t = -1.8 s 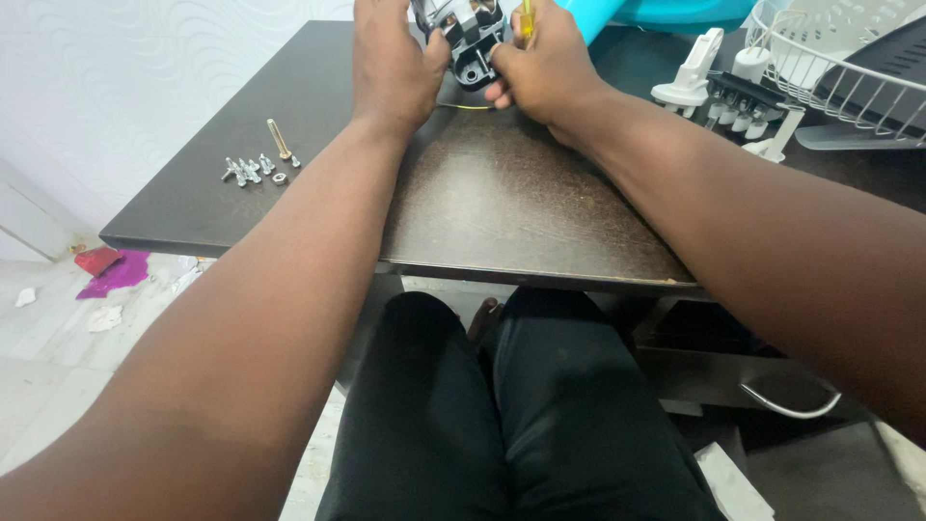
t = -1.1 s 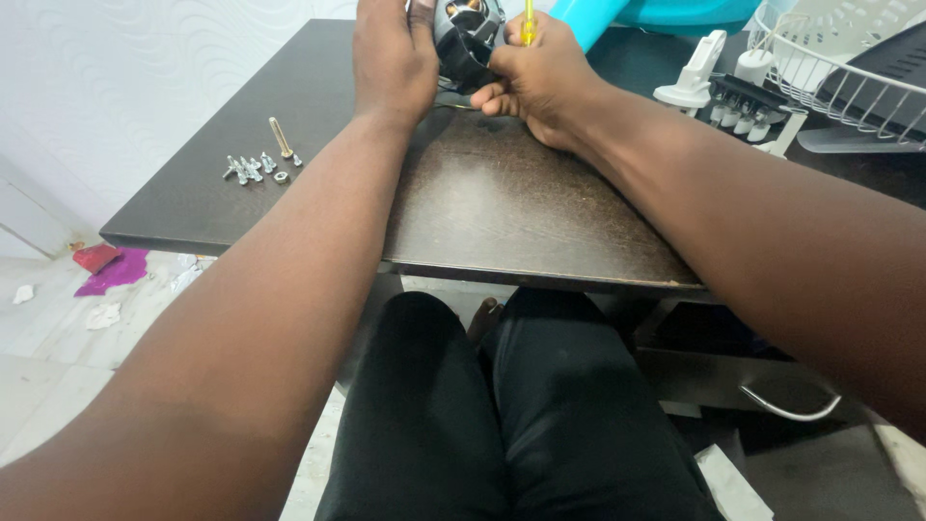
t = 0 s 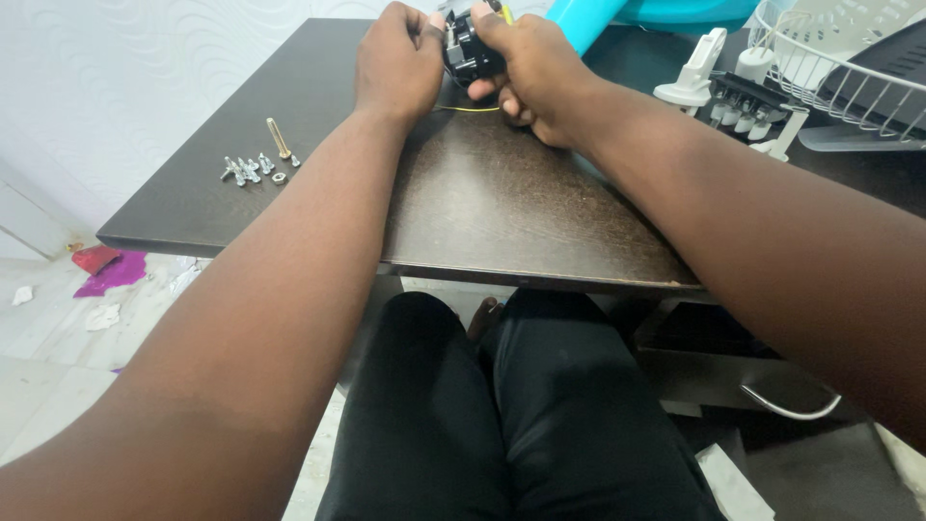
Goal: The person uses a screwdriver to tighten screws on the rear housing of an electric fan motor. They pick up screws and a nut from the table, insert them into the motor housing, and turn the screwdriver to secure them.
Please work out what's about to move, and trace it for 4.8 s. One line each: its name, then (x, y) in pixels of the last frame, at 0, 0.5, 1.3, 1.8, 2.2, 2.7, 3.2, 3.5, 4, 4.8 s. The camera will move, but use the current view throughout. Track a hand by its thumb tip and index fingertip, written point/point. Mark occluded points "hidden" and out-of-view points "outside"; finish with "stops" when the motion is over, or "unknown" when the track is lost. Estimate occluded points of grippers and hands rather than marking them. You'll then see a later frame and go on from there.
electric fan motor with black rear housing: (469, 42) (459, 49) (443, 42) stops
yellow-handled screwdriver: (506, 13) (494, 15) (475, 17) (442, 68) (435, 81) (428, 88) stops
left hand: (435, 21)/(421, 34) (420, 17)/(404, 30) (392, 21)/(386, 16) (401, 92)/(398, 91) (391, 135)/(385, 131) (366, 165)/(357, 164) (307, 167)/(292, 173) (236, 175)/(218, 164) (226, 178)/(214, 170) (232, 168)/(230, 161)
right hand: (482, 8)/(475, 52) (477, 17)/(480, 58) (460, 25)/(477, 42) (430, 82)/(449, 93) (426, 97)/(449, 105) (422, 108)/(444, 112) stops

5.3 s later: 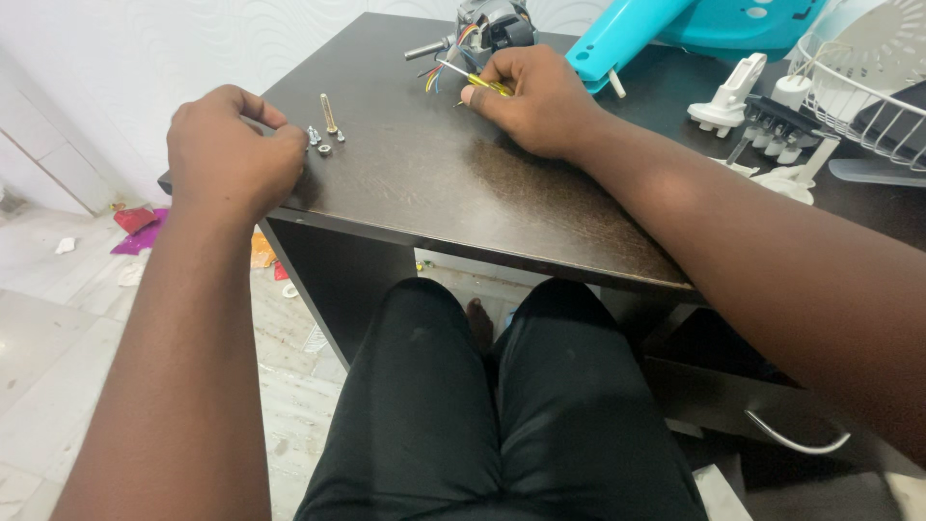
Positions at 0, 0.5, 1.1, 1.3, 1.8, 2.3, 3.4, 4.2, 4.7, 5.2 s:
yellow-handled screwdriver: (473, 80) (474, 79) (473, 77) (473, 77) (479, 73) (496, 39) (530, 28) (531, 27) (527, 26) (524, 28)
left hand: (287, 142)/(276, 133) (291, 142)/(278, 143) (289, 142)/(283, 145) (285, 140)/(282, 145) (313, 83)/(299, 81) (471, 56)/(471, 60) (499, 34)/(494, 50) (493, 40)/(500, 47) (494, 42)/(495, 50) (493, 41)/(490, 55)
right hand: (468, 99)/(491, 108) (468, 98)/(489, 107) (468, 98)/(489, 105) (467, 98)/(490, 106) (470, 90)/(488, 97) (481, 65)/(482, 62) (509, 36)/(512, 46) (500, 44)/(508, 43) (499, 45)/(501, 45) (503, 49)/(505, 51)

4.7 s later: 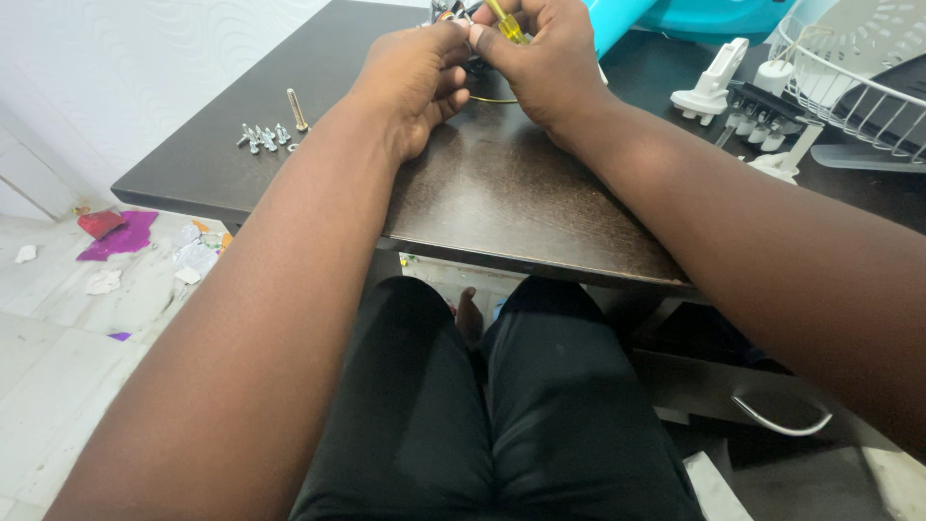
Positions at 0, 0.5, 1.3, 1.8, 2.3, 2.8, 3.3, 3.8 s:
yellow-handled screwdriver: (501, 14) (498, 17) (502, 16) (490, 74) stops
left hand: (467, 31)/(469, 40) (467, 30)/(465, 45) (441, 29)/(445, 42) (458, 46)/(447, 63) (464, 54)/(452, 67) (458, 51)/(448, 63) stops
right hand: (472, 35)/(475, 34) (477, 38)/(480, 40) (481, 40)/(486, 42) (487, 104)/(511, 82) (497, 108)/(502, 89) (492, 105)/(507, 87) (487, 106)/(505, 91) (488, 110)/(495, 95)

